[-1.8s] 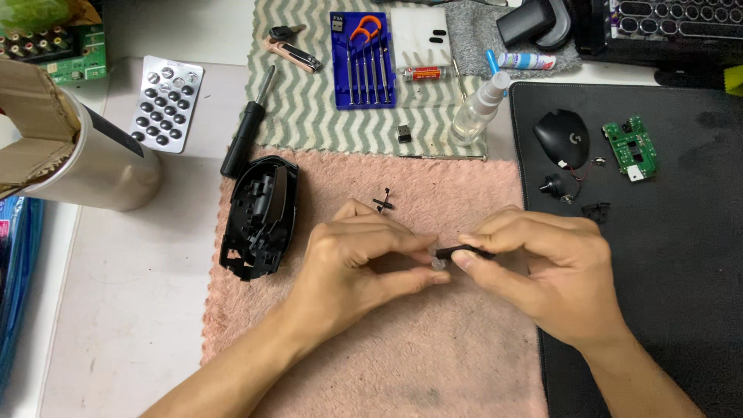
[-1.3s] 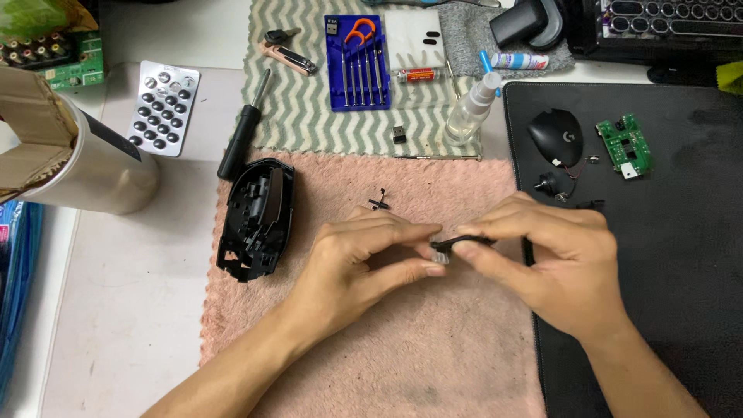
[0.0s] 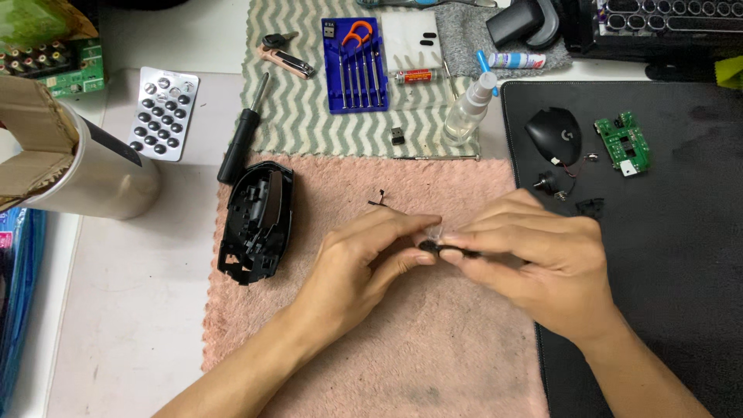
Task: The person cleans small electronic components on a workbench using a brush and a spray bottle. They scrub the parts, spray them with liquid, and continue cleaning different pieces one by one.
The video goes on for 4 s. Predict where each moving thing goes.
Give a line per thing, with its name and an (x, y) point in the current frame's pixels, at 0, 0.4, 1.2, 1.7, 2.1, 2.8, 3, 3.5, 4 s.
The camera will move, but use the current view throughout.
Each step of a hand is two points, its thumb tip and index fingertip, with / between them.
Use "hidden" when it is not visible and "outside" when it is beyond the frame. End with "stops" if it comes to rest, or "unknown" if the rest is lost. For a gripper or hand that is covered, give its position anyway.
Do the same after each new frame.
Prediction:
small black cleaning brush: (455, 248) (463, 222) (461, 245) (461, 236) (474, 236) (459, 237) (468, 225) (459, 232) (464, 228)
left hand: (432, 261)/(438, 220) (430, 259)/(435, 216) (429, 257)/(436, 217) (432, 266)/(429, 227) (428, 251)/(429, 226) (429, 260)/(438, 207) (432, 261)/(440, 217) (432, 262)/(433, 213) (424, 252)/(416, 215)
right hand: (441, 257)/(445, 240) (450, 228)/(459, 210) (444, 252)/(446, 241) (443, 243)/(455, 230) (455, 240)/(464, 232) (448, 240)/(449, 227) (455, 224)/(459, 216) (448, 231)/(447, 221) (453, 233)/(451, 225)

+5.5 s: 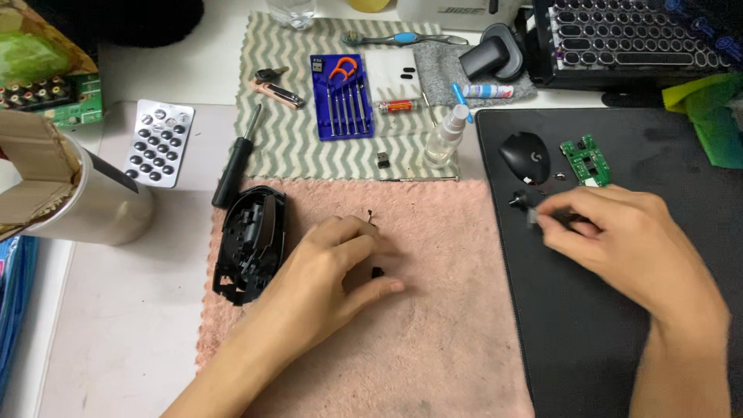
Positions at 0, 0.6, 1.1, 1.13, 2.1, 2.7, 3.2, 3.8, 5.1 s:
small black cleaning brush: (567, 217) (548, 230) (482, 254) (484, 255) (433, 264) (439, 261) (438, 265) (440, 278) (440, 271)
tiny black plastic button: (377, 273) (373, 277) (406, 271) (408, 273) (405, 265) (409, 262) (409, 264) stops
left hand: (404, 288)/(400, 260) (385, 292)/(381, 271) (412, 292)/(418, 263) (414, 293)/(419, 264) (412, 281)/(412, 257) (412, 278)/(412, 256) (411, 281)/(409, 260) (411, 290)/(408, 266) (406, 285)/(409, 264)
right hand: (545, 225)/(539, 217) (502, 233)/(495, 211) (464, 259)/(446, 238) (464, 260)/(448, 237) (428, 270)/(427, 255) (433, 262)/(434, 252) (433, 266)/(432, 259) (428, 280)/(425, 270) (433, 270)/(429, 259)

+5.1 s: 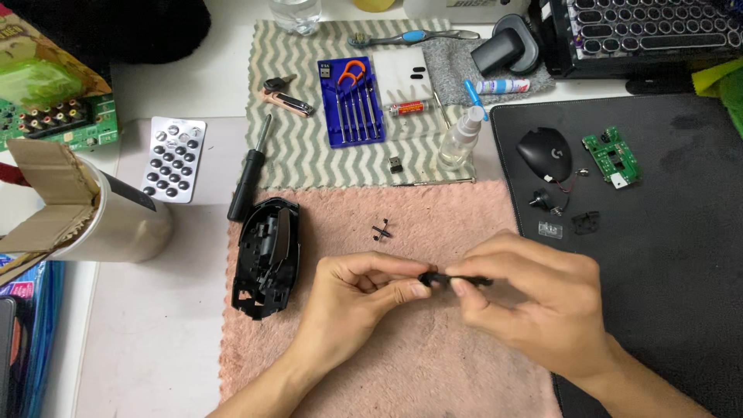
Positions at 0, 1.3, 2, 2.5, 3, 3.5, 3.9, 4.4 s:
small black cleaning brush: (460, 280) (454, 277) (485, 278) hidden hidden hidden (484, 244) (448, 282)
tiny black plastic button: (426, 279) (425, 275) (431, 281) (442, 292) (475, 267) (507, 244) (531, 227) (531, 227)
black cross-shaped plastic lever: (382, 232) (382, 232) (382, 232) (382, 232) (382, 232) (382, 232) (395, 244) (420, 286)
left hand: (425, 292)/(427, 271) (421, 277)/(415, 241) (427, 288)/(408, 250) (435, 306)/(422, 281) (407, 255)/(401, 236) (384, 249)/(380, 198) (399, 253)/(394, 198) (439, 312)/(423, 232)
right hand: (452, 278)/(449, 268) (453, 274)/(449, 270) (462, 281)/(483, 283) (453, 299)/(448, 285) (543, 232)/(530, 223) (542, 235)/(524, 202) (471, 261)/(454, 245) (442, 285)/(431, 277)

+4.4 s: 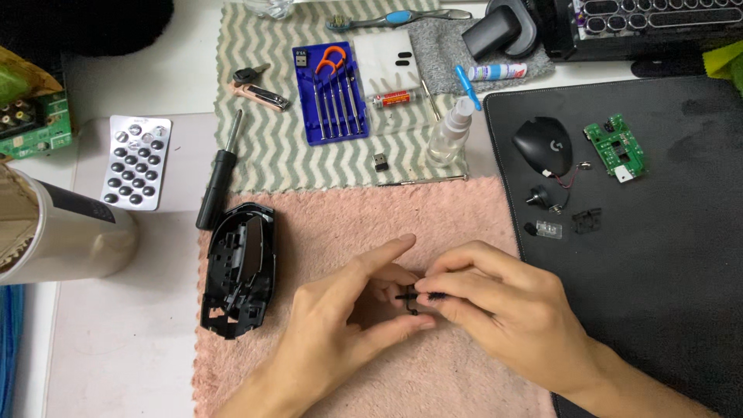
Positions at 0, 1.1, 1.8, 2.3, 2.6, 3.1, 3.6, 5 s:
small black cleaning brush: (438, 296) (434, 292) (437, 292) (432, 312) (440, 316) (450, 310) (440, 297) (439, 285)
left hand: (428, 330)/(409, 242) (433, 330)/(404, 237) (433, 332)/(405, 239) (429, 329)/(405, 237) (430, 334)/(409, 241) (429, 330)/(409, 238) (431, 334)/(408, 234) (406, 307)/(405, 233)
right hand: (431, 300)/(418, 291) (431, 300)/(426, 283) (432, 292)/(435, 285) (427, 314)/(422, 306) (428, 316)/(427, 311) (436, 306)/(437, 307) (431, 298)/(435, 292) (435, 289)/(430, 277)

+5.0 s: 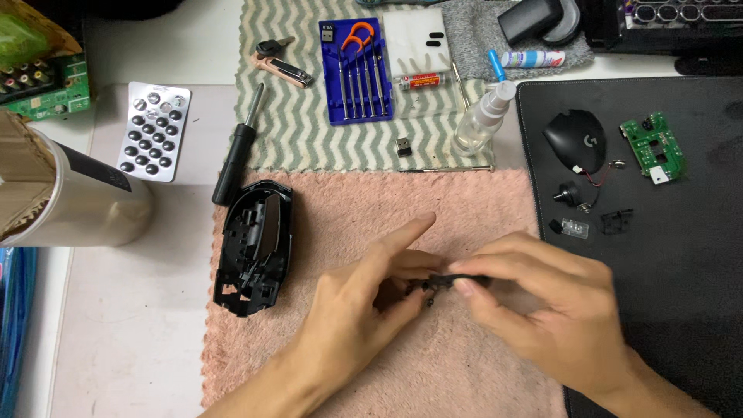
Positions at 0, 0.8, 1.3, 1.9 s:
small black cleaning brush: (462, 278) (455, 294) (456, 292) (484, 274)
right hand: (458, 282)/(453, 269) (447, 294)/(438, 280) (454, 286)/(444, 280) (478, 269)/(475, 265)

